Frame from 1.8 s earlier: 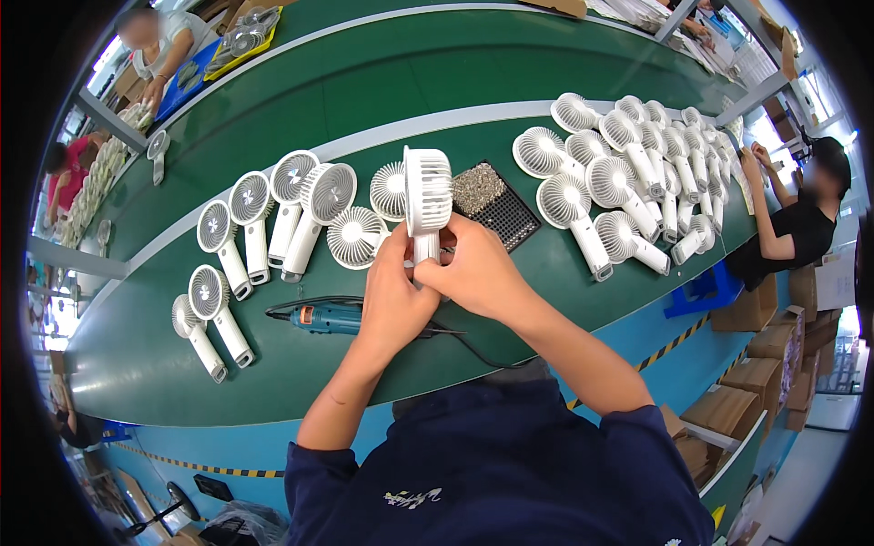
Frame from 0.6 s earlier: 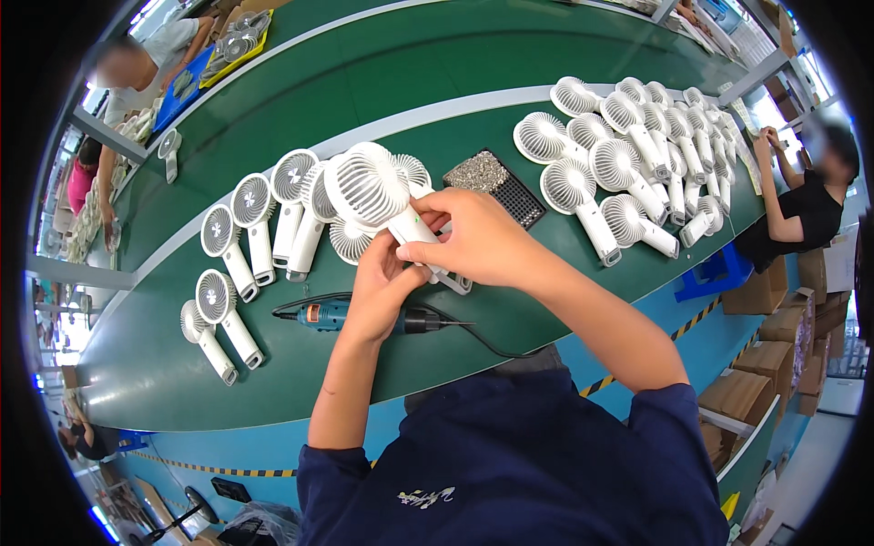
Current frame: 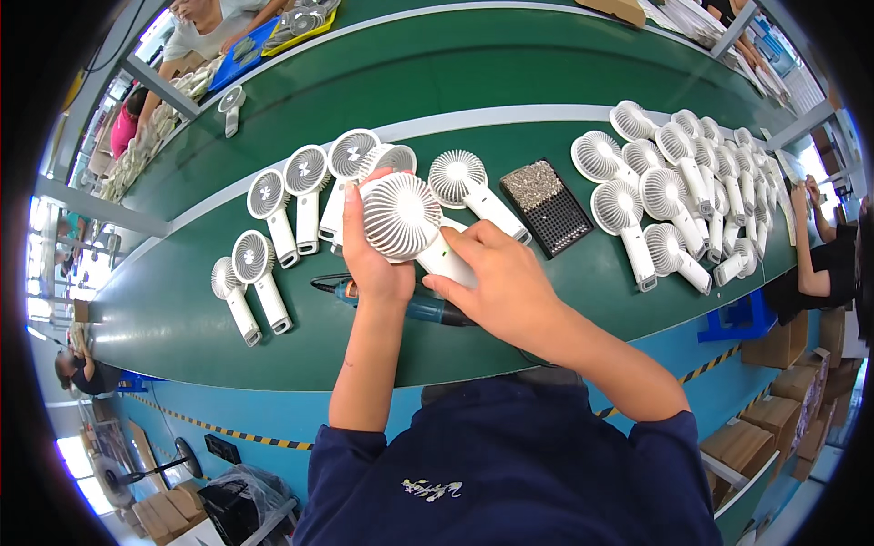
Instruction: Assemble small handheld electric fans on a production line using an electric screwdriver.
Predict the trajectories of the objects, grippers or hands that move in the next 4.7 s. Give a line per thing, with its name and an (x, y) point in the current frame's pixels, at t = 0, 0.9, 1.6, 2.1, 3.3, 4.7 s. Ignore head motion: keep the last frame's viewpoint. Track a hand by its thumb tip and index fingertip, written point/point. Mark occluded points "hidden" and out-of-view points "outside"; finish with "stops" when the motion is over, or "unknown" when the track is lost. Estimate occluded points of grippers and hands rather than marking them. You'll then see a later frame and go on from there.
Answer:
white handheld fan with green battery: (421, 238) (437, 237) (444, 244) (437, 231) (505, 230) (480, 234)
white fan handle cover with round cap: (445, 259) (456, 260) (465, 268) hidden (521, 262) (503, 262)
white handheld fan with grey grille: (231, 108) (231, 108) (231, 108) (231, 108) (267, 67) (197, 261)
grey fan stand with loop: hidden hidden (489, 308) hidden (531, 295) (527, 296)
left hand: (345, 190)/(389, 168) (384, 188)/(403, 181) (398, 190)/(412, 184) (409, 185)/(418, 182) (323, 76)/(301, 71) (209, 290)/(196, 290)
right hand: (436, 283)/(448, 230) (452, 264)/(463, 176) (459, 270)/(458, 178) (453, 267)/(457, 191) (511, 264)/(520, 183) (495, 265)/(499, 189)

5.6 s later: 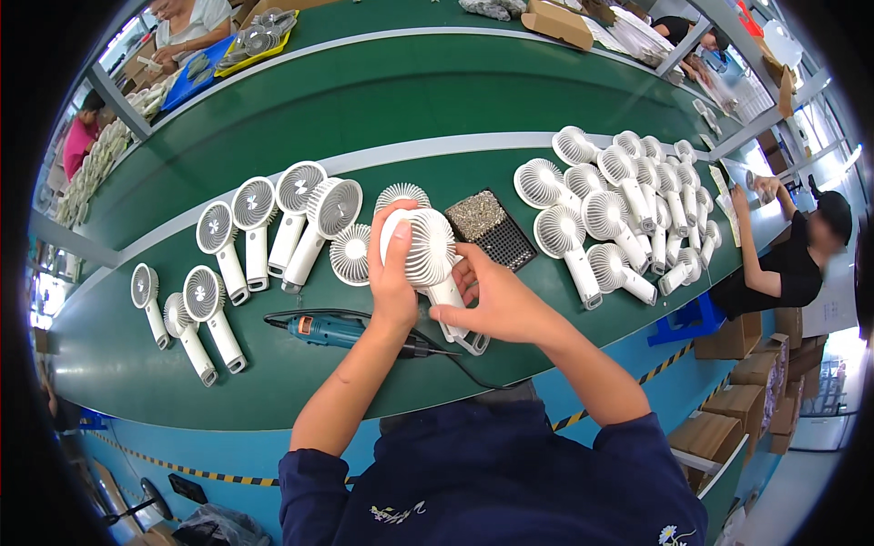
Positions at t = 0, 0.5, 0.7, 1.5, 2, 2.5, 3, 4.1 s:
white handheld fan with green battery: (432, 268) (425, 255) (423, 256) (396, 244) (392, 237) (372, 242) (381, 247) (373, 251)
white fan handle cover with round cap: (448, 300) (441, 296) (439, 294) (422, 282) (418, 276) (410, 270) (427, 267) (428, 274)
grey fan stand with loop: (472, 340) (458, 343) (463, 343) (453, 313) (452, 309) (440, 310) (463, 297) (467, 301)
left hand: (401, 225)/(413, 204) (412, 272)/(428, 254) (418, 284)/(433, 263) (421, 299)/(427, 250) (411, 291)/(426, 244) (405, 275)/(412, 245) (410, 276)/(424, 243) (403, 288)/(398, 249)
right hand: (437, 314)/(450, 253) (426, 308)/(435, 273) (426, 302)/(430, 272) (444, 312)/(445, 338) (442, 307)/(433, 328) (442, 298)/(423, 313) (426, 288)/(429, 254) (427, 301)/(433, 262)

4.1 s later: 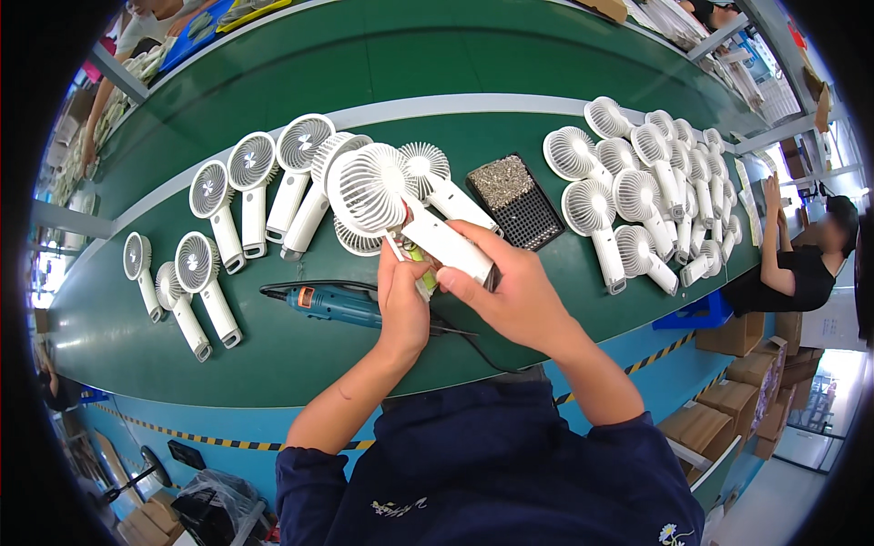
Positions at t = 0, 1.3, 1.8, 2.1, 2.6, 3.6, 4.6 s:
white handheld fan with green battery: (385, 216) (441, 208) (436, 209) (395, 224) (392, 240) (430, 253) (432, 233)
white fan handle cover with round cap: (448, 246) (492, 251) (491, 245) (462, 267) (482, 291) (485, 335) (471, 293)
grey fan stand with loop: (490, 278) (504, 284) (507, 299) (509, 311) hidden hidden hidden
left hand: (417, 258)/(412, 213) (479, 274)/(441, 215) (471, 277)/(445, 219) (423, 283)/(432, 218) (435, 307)/(424, 240) (455, 292)/(464, 271) (452, 274)/(449, 239)
right hand: (446, 277)/(453, 231) (508, 239)/(469, 258) (494, 266)/(480, 245) (460, 303)/(477, 255) (481, 336)/(513, 267) (458, 393)/(504, 318) (466, 258)/(479, 199)

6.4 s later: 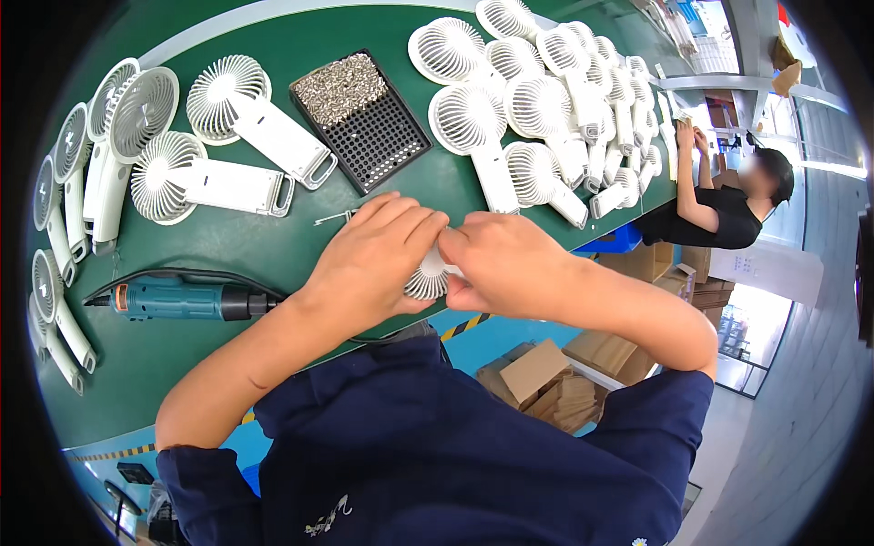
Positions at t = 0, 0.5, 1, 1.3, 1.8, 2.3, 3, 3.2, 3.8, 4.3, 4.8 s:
white handheld fan with green battery: (426, 270) (426, 268) (369, 278) (369, 278) (372, 283) (366, 284) (362, 297) stops
white fan handle cover with round cap: (459, 270) (498, 236) (449, 220) (467, 239) stops
grey fan stand with loop: (336, 217) (321, 218) (284, 195) (285, 198) (305, 210) stops
left hand: (420, 291)/(441, 221) (404, 295)/(425, 220) (334, 306)/(375, 222) (335, 314)/(378, 229) (374, 315)/(391, 289) (358, 317)/(375, 287) (354, 314)/(363, 260) (359, 325)/(370, 278) (358, 312)/(365, 262) (359, 312)/(367, 263) (365, 319)/(370, 278)
right hand: (462, 279)/(471, 259) (483, 241)/(480, 217) (434, 229)/(434, 203) (413, 320)/(421, 273) (393, 327)/(413, 282) (386, 331)/(405, 285) (391, 342)/(406, 289) (391, 341)/(406, 289) (412, 334)/(408, 289) (414, 331)/(410, 290) (403, 341)/(409, 290)

